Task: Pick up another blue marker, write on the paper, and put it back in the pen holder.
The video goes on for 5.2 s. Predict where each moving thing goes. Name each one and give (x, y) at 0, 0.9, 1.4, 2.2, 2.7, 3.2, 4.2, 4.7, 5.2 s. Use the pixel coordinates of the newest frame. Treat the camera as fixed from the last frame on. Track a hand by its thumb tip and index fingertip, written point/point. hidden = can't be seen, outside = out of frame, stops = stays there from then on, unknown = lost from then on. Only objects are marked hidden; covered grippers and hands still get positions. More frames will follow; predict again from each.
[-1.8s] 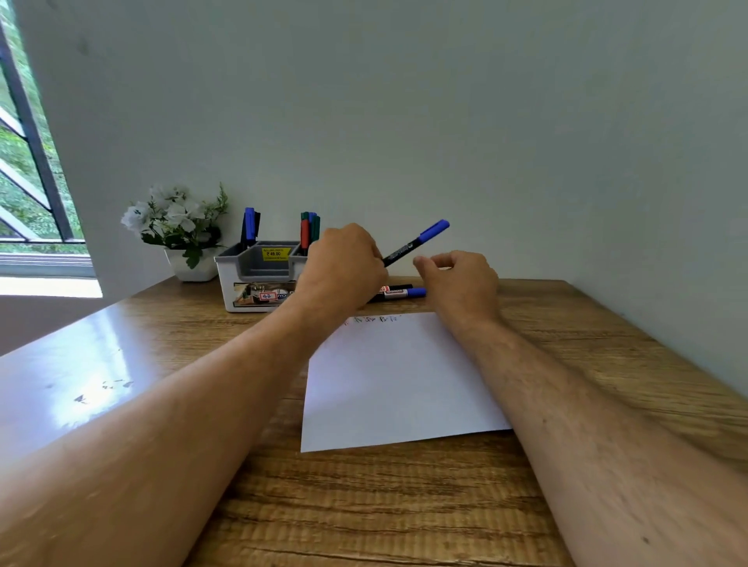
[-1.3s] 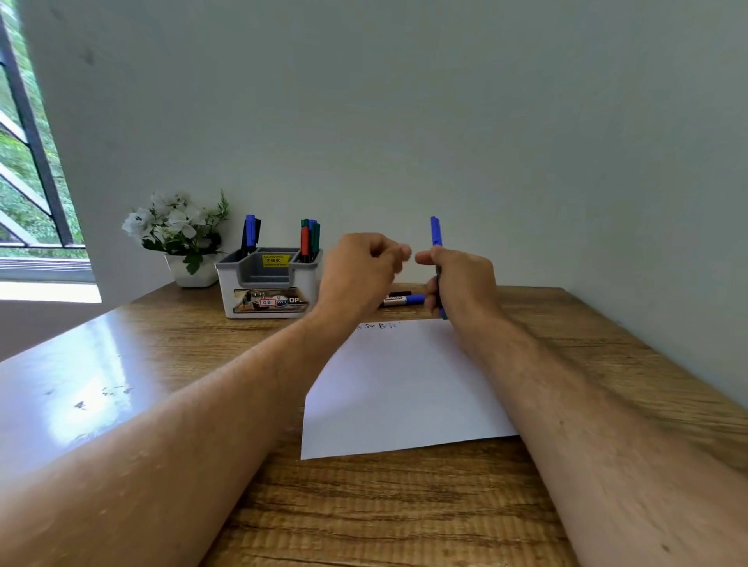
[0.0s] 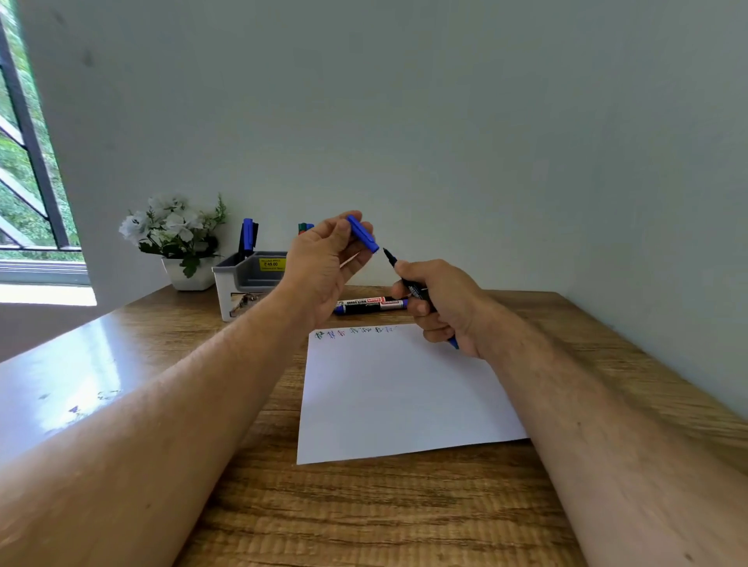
thin blue marker with black barrel: (418, 293) (417, 274) (439, 285) (433, 298) (433, 297) (446, 276) (401, 269) (379, 273) (382, 281)
slim blue marker cap: (362, 234) (374, 319) (371, 319) (370, 319) (370, 319) (364, 268) (374, 266) (351, 254) (359, 257)
left hand: (342, 223)/(359, 217) (390, 353)/(391, 337) (385, 353)/(379, 336) (387, 352)/(384, 334) (387, 353)/(384, 335) (374, 268)/(395, 275) (370, 251)/(364, 254) (372, 260)/(349, 241) (388, 268)/(349, 244)
right hand: (397, 265)/(397, 297) (428, 286)/(410, 276) (414, 293)/(407, 305) (407, 302)/(411, 317) (407, 299)/(414, 309) (414, 279)/(419, 279) (405, 265)/(402, 267) (385, 272)/(374, 266) (387, 276)/(379, 279)

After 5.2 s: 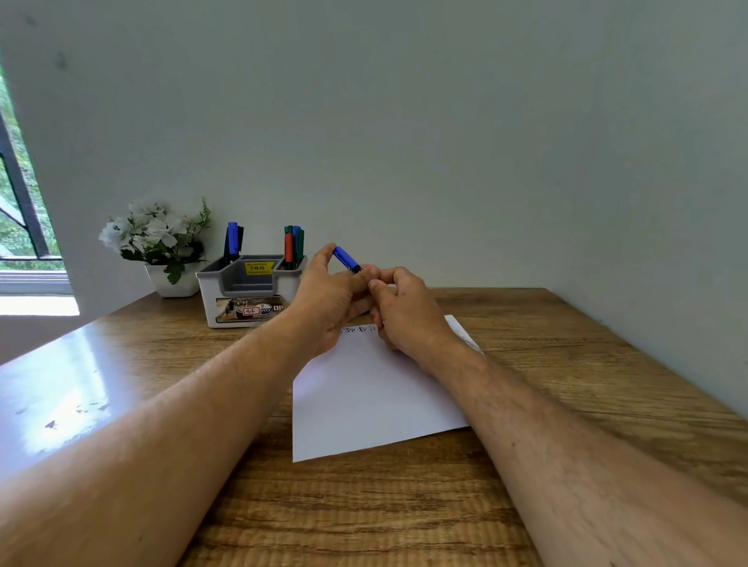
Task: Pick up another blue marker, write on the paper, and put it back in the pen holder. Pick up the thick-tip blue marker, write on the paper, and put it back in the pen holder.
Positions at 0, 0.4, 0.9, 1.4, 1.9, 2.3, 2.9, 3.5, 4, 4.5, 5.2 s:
thin blue marker with black barrel: (369, 282) (367, 280) (355, 260) (206, 209) (221, 218) (210, 214) (216, 239) (222, 261) stops
thick blue marker with black and silver barrel: (366, 307) (366, 307) (366, 307) (366, 307) (366, 307) (366, 307) (366, 307) (366, 307) (366, 307) (374, 311) (396, 263)
slim blue marker cap: (345, 258) (344, 257) (334, 234) (181, 176) (215, 196) (207, 194) (214, 224) (220, 250) stops
wide blue marker cap: (400, 303) (400, 303) (400, 303) (400, 303) (400, 303) (400, 303) (400, 303) hidden hidden hidden (414, 244)
left hand: (375, 269)/(335, 245) (373, 269)/(338, 242) (361, 253)/(328, 217) (217, 203)/(168, 149) (215, 215)/(209, 171) (210, 210)/(202, 171) (218, 246)/(220, 214) (326, 275)/(347, 257) (341, 301)/(345, 302) (350, 306)/(349, 306) (381, 284)/(374, 277)
right hand: (374, 276)/(366, 280) (373, 275)/(364, 275) (364, 258)/(360, 257) (289, 302)/(287, 314) (292, 324)/(285, 333) (294, 325)/(288, 336) (295, 324)/(291, 335) (381, 289)/(371, 297) (387, 314)/(380, 321) (393, 326)/(382, 332) (394, 260)/(389, 269)

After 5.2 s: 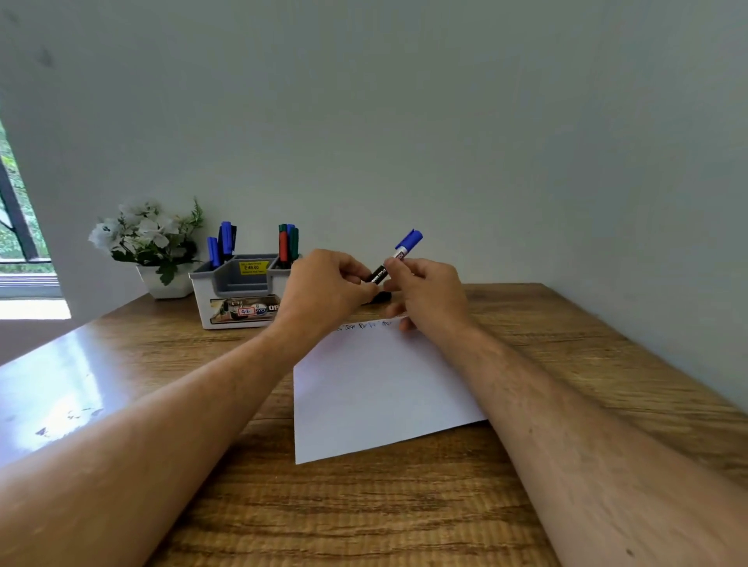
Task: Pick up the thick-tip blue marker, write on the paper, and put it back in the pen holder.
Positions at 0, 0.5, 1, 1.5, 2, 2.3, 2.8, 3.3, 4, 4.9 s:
thick blue marker with black and silver barrel: (392, 261) (403, 273) (385, 289) (386, 295) (415, 296) (416, 269) (428, 282) (425, 293) stops
wide blue marker cap: (410, 241) (415, 228) (361, 247) (345, 241) (344, 280) (349, 293) (358, 314) stops
left hand: (377, 282)/(370, 275) (376, 246)/(373, 261) (345, 240)/(364, 233) (328, 235)/(342, 227) (339, 262)/(365, 259) (373, 310)/(371, 307) (390, 348)/(384, 328) stops
right hand: (390, 258)/(385, 266) (401, 261)/(388, 264) (372, 257)/(356, 286) (367, 253)/(366, 295) (413, 279)/(400, 261) (418, 286)/(402, 269) (406, 279)/(407, 299) (402, 298)/(403, 309) (408, 303)/(407, 313) (401, 297)/(402, 308)

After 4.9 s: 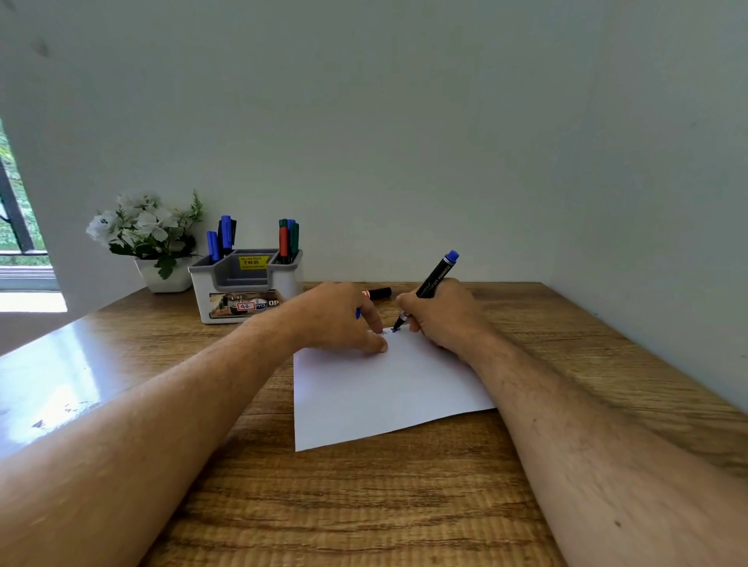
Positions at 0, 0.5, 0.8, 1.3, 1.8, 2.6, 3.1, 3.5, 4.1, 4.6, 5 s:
thick blue marker with black and silver barrel: (427, 289) (428, 269) (433, 264) (407, 261) (397, 259) (382, 273) (378, 275) (360, 254) (253, 210) (255, 218) (269, 244)
wide blue marker cap: (358, 312) (340, 287) (328, 270) (332, 264) (337, 255) (345, 251) (347, 249) (340, 212) (222, 182) (242, 190) (265, 217)
left hand: (389, 341)/(385, 328) (359, 257)/(378, 258) (345, 237)/(362, 228) (335, 236)/(341, 240) (328, 231)/(340, 242) (333, 240)/(335, 240) (335, 237)/(339, 235) (351, 226)/(338, 205) (252, 199)/(218, 165) (260, 204)/(243, 172) (266, 230)/(265, 200)
right hand: (402, 293)/(403, 305) (424, 250)/(399, 268) (431, 249)/(420, 264) (406, 252)/(403, 256) (399, 248)/(397, 253) (378, 280)/(386, 276) (370, 270)/(380, 275) (361, 244)/(359, 255) (355, 305)/(348, 314) (346, 318)/(344, 324) (341, 319)/(344, 325)

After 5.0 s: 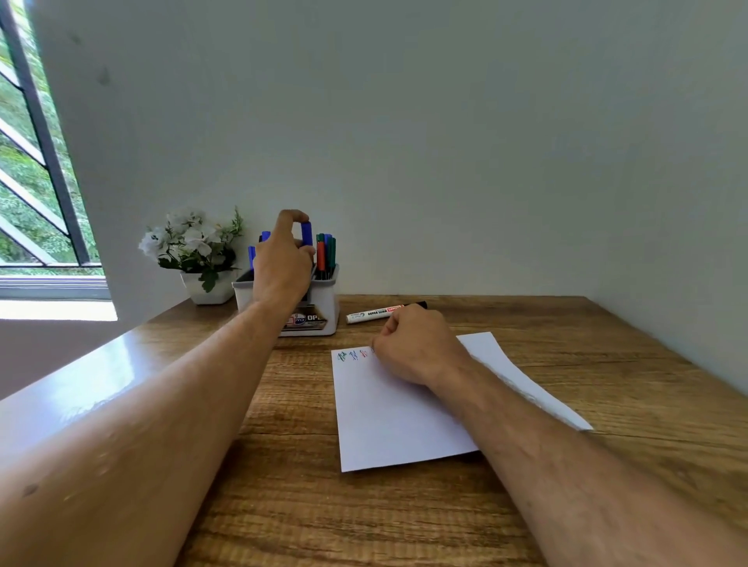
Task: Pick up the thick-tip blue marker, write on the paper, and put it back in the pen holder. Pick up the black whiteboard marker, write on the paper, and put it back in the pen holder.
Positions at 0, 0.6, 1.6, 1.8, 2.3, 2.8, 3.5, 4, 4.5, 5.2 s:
black whiteboard marker with white barrel: (386, 312) (386, 312) (392, 315) (390, 303) (437, 272) (449, 291) (433, 297) (459, 300) (469, 265) (487, 294)
black marker cap: (417, 305) hidden (418, 310) (415, 295) (455, 248) (434, 248) (405, 258) (399, 261) (404, 294) (410, 338)
left hand: (305, 245)/(305, 217) (312, 238)/(322, 211) (373, 310)/(376, 308) (371, 306)/(373, 303) (428, 296)/(423, 282) (408, 257)/(423, 250) (389, 249)/(409, 246) (383, 251)/(397, 251) (400, 274)/(416, 281) (433, 355)/(427, 349)
right hand: (381, 336)/(383, 342) (401, 325)/(400, 336) (449, 327)/(445, 328) (450, 328)/(445, 331) (441, 259)/(436, 274) (439, 267)/(415, 278) (412, 259)/(408, 297) (452, 272)/(422, 290) (466, 289)/(449, 274) (456, 312)/(457, 320)

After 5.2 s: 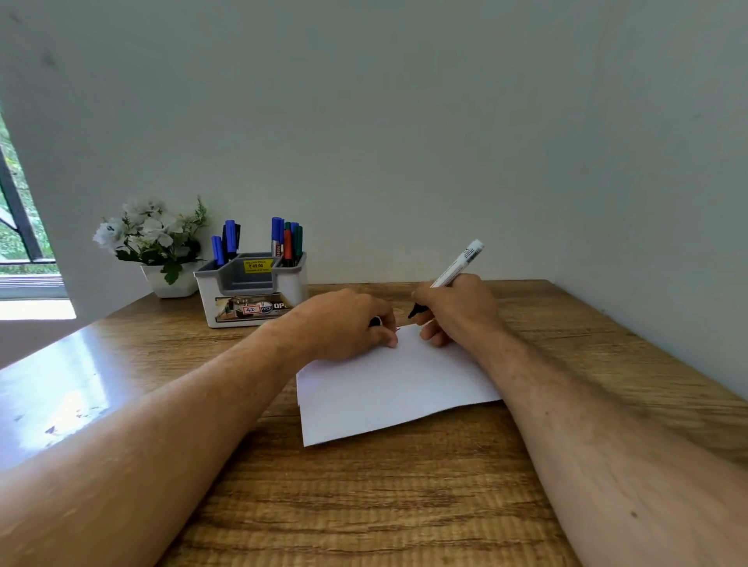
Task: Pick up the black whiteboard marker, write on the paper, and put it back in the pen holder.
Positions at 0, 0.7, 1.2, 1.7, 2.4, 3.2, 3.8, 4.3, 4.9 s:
black whiteboard marker with white barrel: (448, 276) (440, 287) (440, 287) (446, 286) (445, 266) (416, 260) (387, 273) (384, 269) (379, 274)
black marker cap: (375, 321) (375, 321) (376, 322) (376, 321) (358, 274) (361, 260) (354, 251) stops
left hand: (399, 337)/(393, 332) (397, 339)/(395, 333) (397, 340)/(395, 333) (398, 338)/(395, 333) (368, 252)/(369, 261) (355, 249)/(362, 251) (341, 248)/(346, 235) (341, 241)/(346, 230) (361, 251)/(357, 234)
right hand: (420, 295)/(422, 303) (411, 300)/(420, 304) (412, 301)/(424, 302) (416, 299)/(430, 299) (430, 263)/(415, 268) (405, 253)/(402, 258) (381, 270)/(378, 263) (374, 262)/(376, 264) (374, 265)/(374, 272)

